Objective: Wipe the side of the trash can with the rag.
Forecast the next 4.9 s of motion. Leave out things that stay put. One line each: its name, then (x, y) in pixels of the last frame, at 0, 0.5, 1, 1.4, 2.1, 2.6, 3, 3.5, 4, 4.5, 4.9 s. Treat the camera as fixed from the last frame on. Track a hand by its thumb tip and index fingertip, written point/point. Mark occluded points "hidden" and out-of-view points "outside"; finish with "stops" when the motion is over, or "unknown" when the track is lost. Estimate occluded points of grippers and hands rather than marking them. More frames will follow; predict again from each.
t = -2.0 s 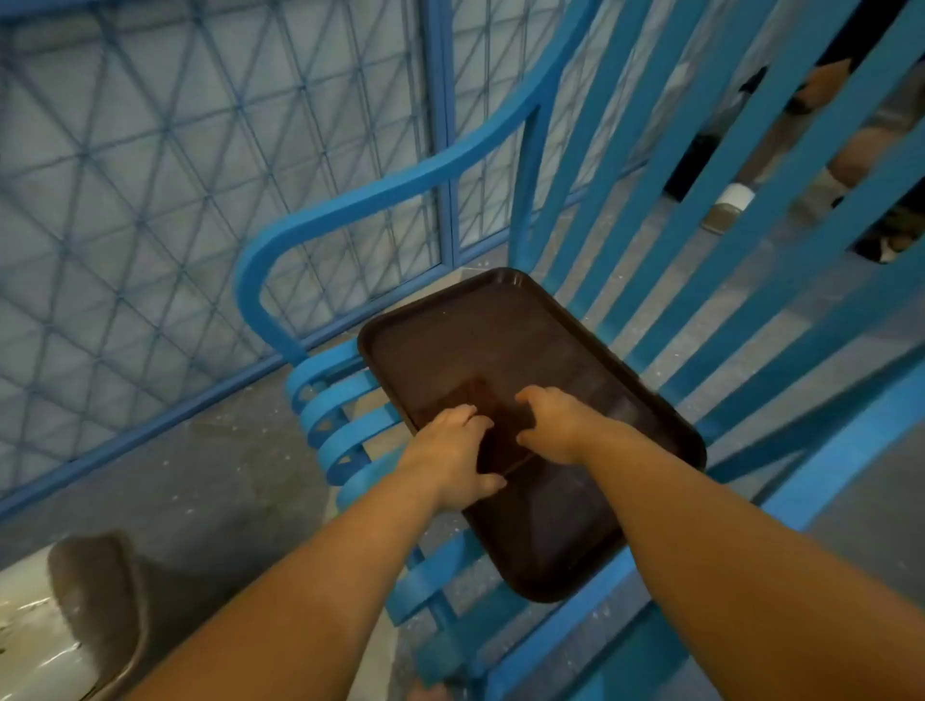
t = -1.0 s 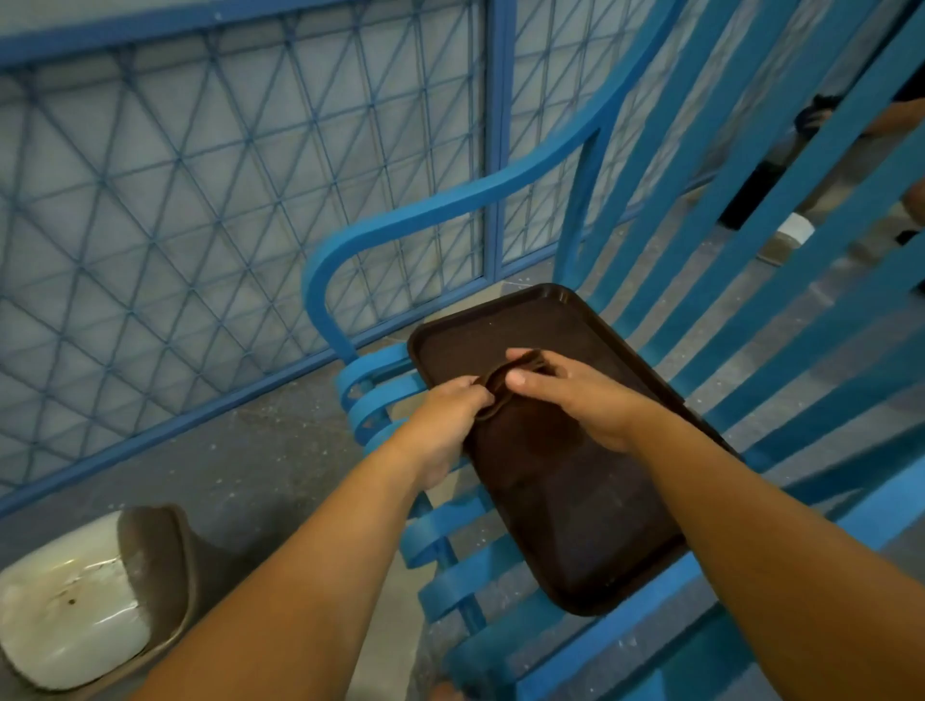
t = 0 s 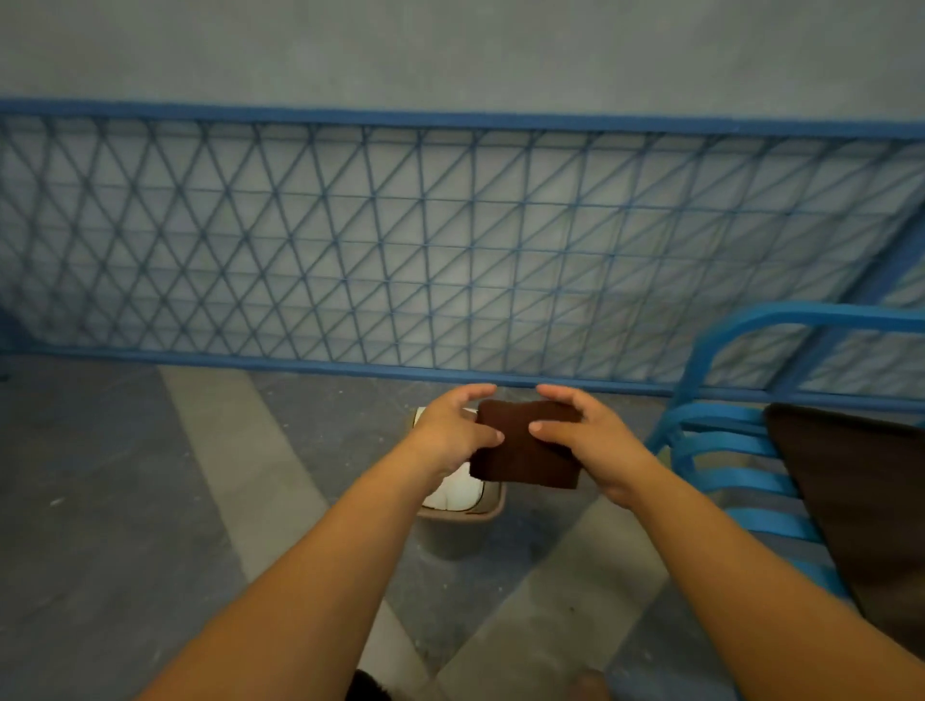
brown folded rag: (526, 444) (497, 453) (496, 469) (545, 489) (539, 489) (531, 506) (522, 492) (500, 500) (510, 488) (494, 520) (501, 497)
small beige trash can with white swing lid: (457, 480) (457, 480) (457, 480) (457, 480) (445, 473) (440, 480) stops
left hand: (502, 440)/(498, 393) (471, 444)/(470, 439) (474, 467)/(473, 472) (488, 464)/(480, 455) (504, 467)/(502, 416) (491, 479)/(502, 431) (481, 499)/(502, 435) (474, 495)/(504, 435) stops
right hand: (526, 429)/(532, 389) (505, 455)/(510, 442) (507, 471)/(498, 468) (545, 478)/(551, 472) (544, 475)/(547, 468) (533, 494)/(544, 482) (528, 481)/(527, 475) (505, 487)/(503, 491) (512, 468)/(513, 475) (492, 493)/(494, 509) (502, 476)/(507, 489)

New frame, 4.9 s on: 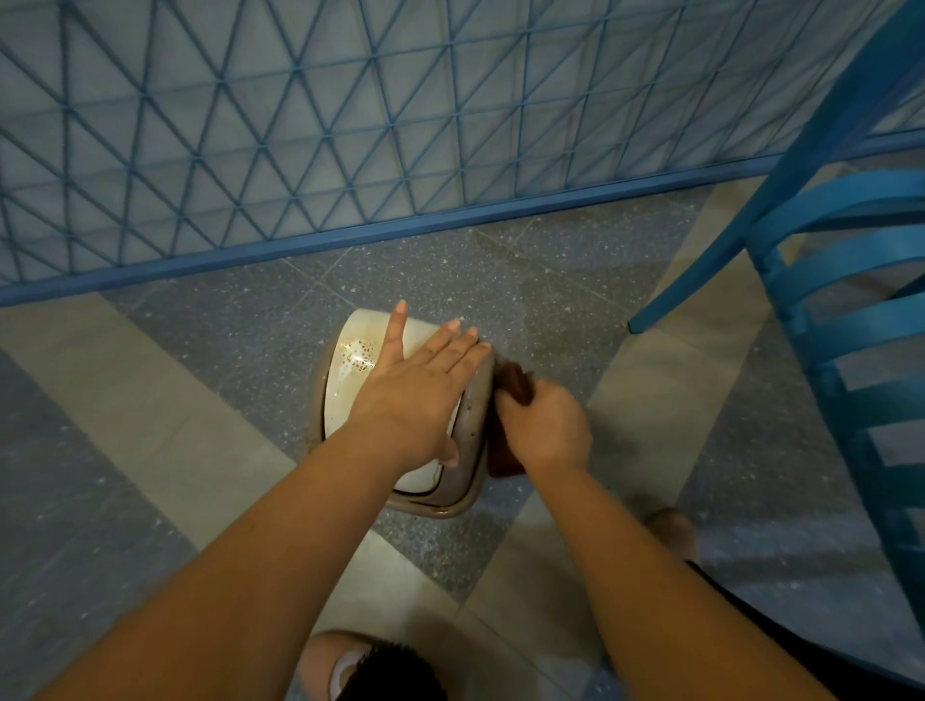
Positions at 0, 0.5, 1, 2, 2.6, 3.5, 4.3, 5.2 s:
brown folded rag: (506, 416) (518, 461) (509, 391) (503, 504) (502, 458) (520, 404) (522, 446) (520, 454)
right hand: (501, 386)/(512, 399) (508, 420)/(517, 420) (507, 356)/(512, 363) (484, 469)/(498, 473) (495, 418)/(499, 424) (513, 362)/(520, 366) (510, 404)/(505, 416) (486, 426)/(492, 432)

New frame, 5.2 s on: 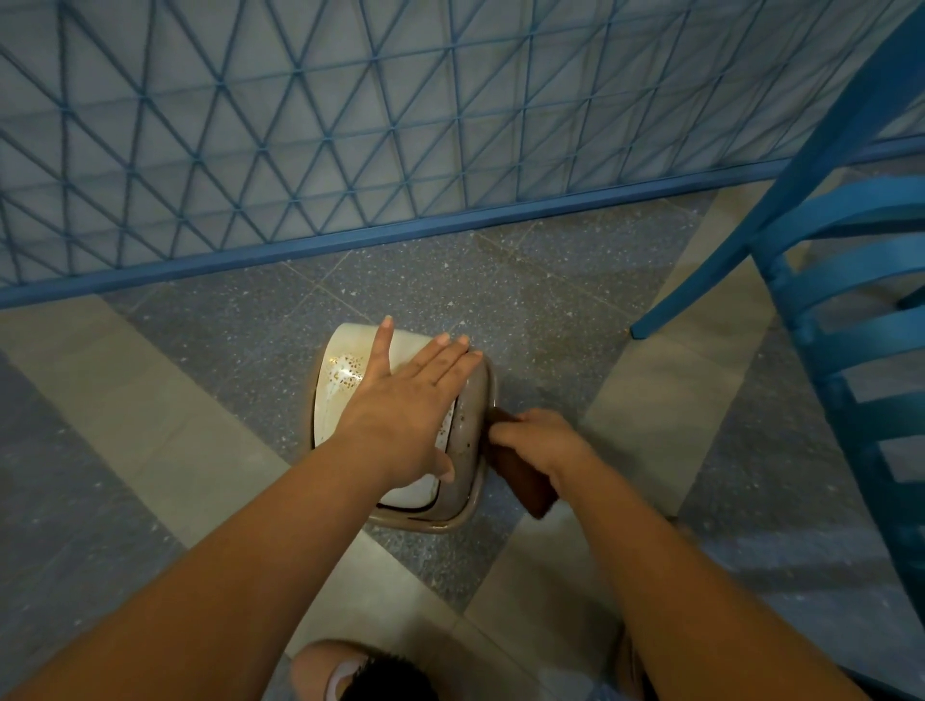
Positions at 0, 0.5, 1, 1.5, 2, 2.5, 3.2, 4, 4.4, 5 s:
brown folded rag: (520, 464) (518, 442) (500, 552) (498, 412) (489, 429) (480, 423) (481, 483) (491, 418) (485, 548) (500, 463)
small beige trash can with white swing lid: (399, 428) (398, 427) (398, 429) (396, 428) (394, 429) (392, 428) (395, 428) (393, 427) (396, 430) (385, 443)
left hand: (464, 453)/(479, 333) (465, 454)/(480, 334) (464, 453)/(477, 333) (462, 455)/(478, 334) (460, 453)/(474, 332) (461, 452)/(472, 330) (459, 452)/(470, 330) (460, 451)/(471, 330) (463, 451)/(471, 328) (475, 431)/(427, 320)
right hand: (487, 434)/(492, 441) (482, 412)/(488, 417) (464, 513)/(486, 507) (498, 383)/(499, 389) (490, 392)/(484, 396) (468, 409)/(470, 387) (475, 465)/(470, 443) (489, 381)/(487, 381) (478, 504)/(472, 490) (494, 427)/(491, 428)

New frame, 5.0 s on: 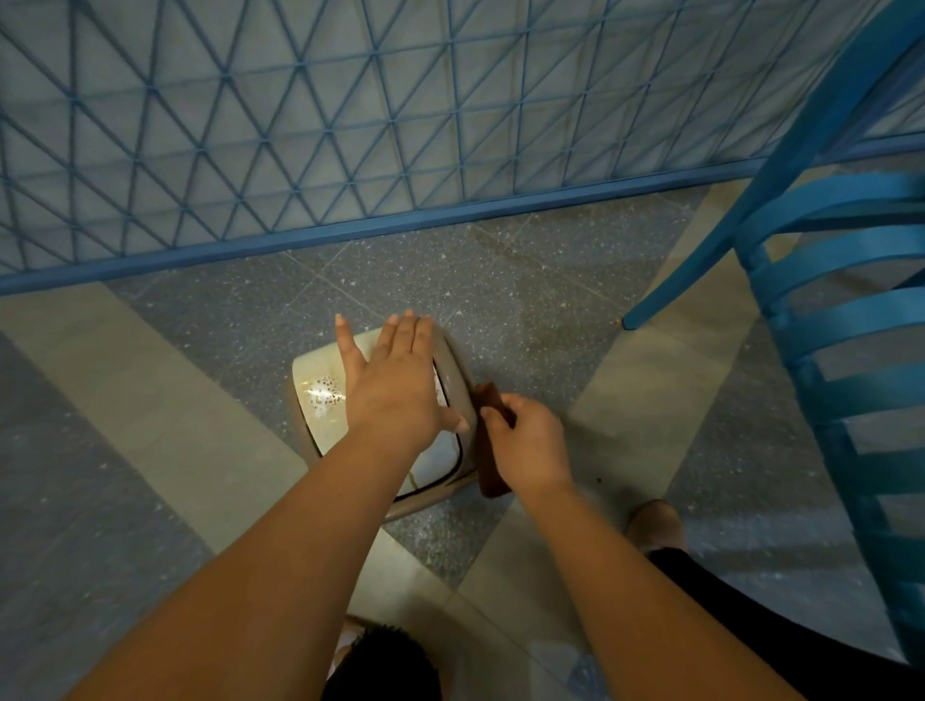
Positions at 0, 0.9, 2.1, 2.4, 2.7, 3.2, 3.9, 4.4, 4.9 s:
brown folded rag: (491, 441) (511, 464) (501, 484) (491, 444) (465, 519) (458, 521) (460, 492) (467, 479) (469, 493)
small beige trash can with white swing lid: (383, 419) (385, 418) (387, 421) (374, 430) (378, 433) (368, 437) stops
left hand: (468, 409)/(424, 304) (468, 407)/(423, 301) (469, 408)/(422, 302) (456, 399)/(390, 304) (455, 400)/(386, 308) (442, 399)/(364, 312) (445, 400)/(366, 315) (444, 398)/(366, 313) (444, 394)/(359, 317)
right hand: (487, 407)/(483, 408) (487, 419)/(497, 439) (494, 447)/(498, 445) (485, 408)/(491, 403) (460, 476)/(469, 473) (455, 482)/(463, 484) (468, 451)/(482, 461) (476, 440)/(490, 450) (470, 448)/(482, 454)

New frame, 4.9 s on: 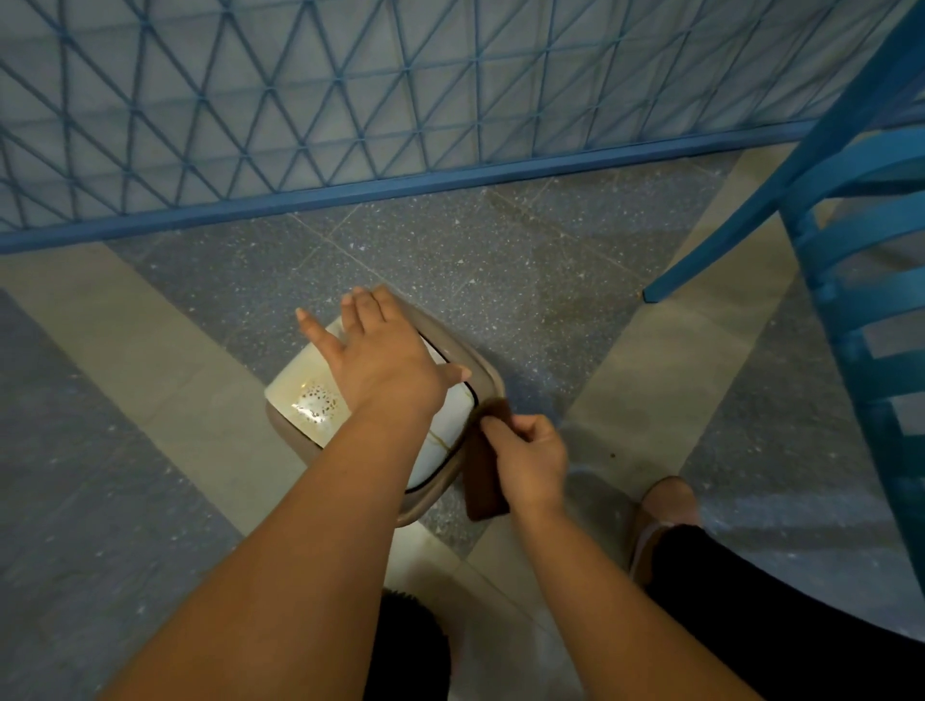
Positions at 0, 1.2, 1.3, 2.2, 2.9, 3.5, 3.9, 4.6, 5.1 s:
brown folded rag: (486, 464) (477, 413) (452, 384) (499, 450) (513, 457) (462, 463) (453, 450) (476, 456) (485, 459)
small beige trash can with white swing lid: (383, 405) (375, 411) (372, 410) (378, 414) (348, 448) (339, 459) (343, 460) (359, 452) (355, 455)
left hand: (463, 361)/(374, 277) (399, 306)/(370, 277) (392, 312)/(371, 277) (423, 322)/(374, 281) (412, 354)/(309, 314) (389, 371)/(369, 349) (386, 371)/(370, 342) (354, 369)/(340, 357) (446, 480)/(396, 345)
right hand: (488, 418)/(500, 425) (486, 370)/(484, 376) (454, 335)/(455, 338) (492, 410)/(495, 402) (510, 412)/(510, 415) (445, 418)/(454, 418) (438, 404)/(445, 401) (464, 413)/(468, 410) (475, 422)/(477, 408)

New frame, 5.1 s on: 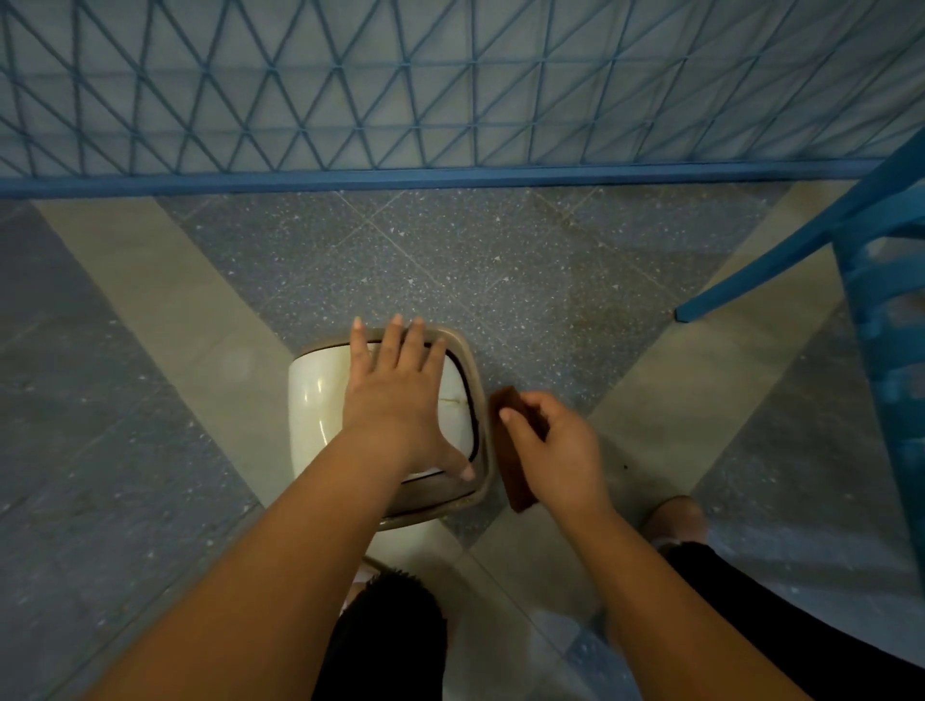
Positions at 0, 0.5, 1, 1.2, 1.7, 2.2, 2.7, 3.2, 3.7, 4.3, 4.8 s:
brown folded rag: (513, 448) (482, 408) (470, 420) (460, 415) (445, 393) (473, 485) (468, 490) (477, 447) (490, 411) (483, 437) (452, 448)
small beige trash can with white swing lid: (390, 426) (387, 431) (377, 427) (375, 427) (364, 404) stops
left hand: (475, 462)/(441, 326) (465, 478)/(463, 334) (459, 475)/(452, 328) (460, 472)/(428, 329) (423, 459)/(398, 309) (409, 461)/(399, 305) (410, 459)/(400, 305) (425, 448)/(397, 295) (434, 444)/(374, 298) (439, 441)/(379, 298) (444, 431)/(373, 297)
right hand: (507, 411)/(509, 399) (477, 374)/(476, 365) (469, 411)/(469, 406) (463, 409)/(463, 403) (453, 389)/(456, 381) (459, 438)/(458, 428) (461, 443)/(461, 438) (466, 415)/(469, 409) (479, 373)/(484, 363) (480, 396)/(483, 395) (459, 407)/(458, 406)

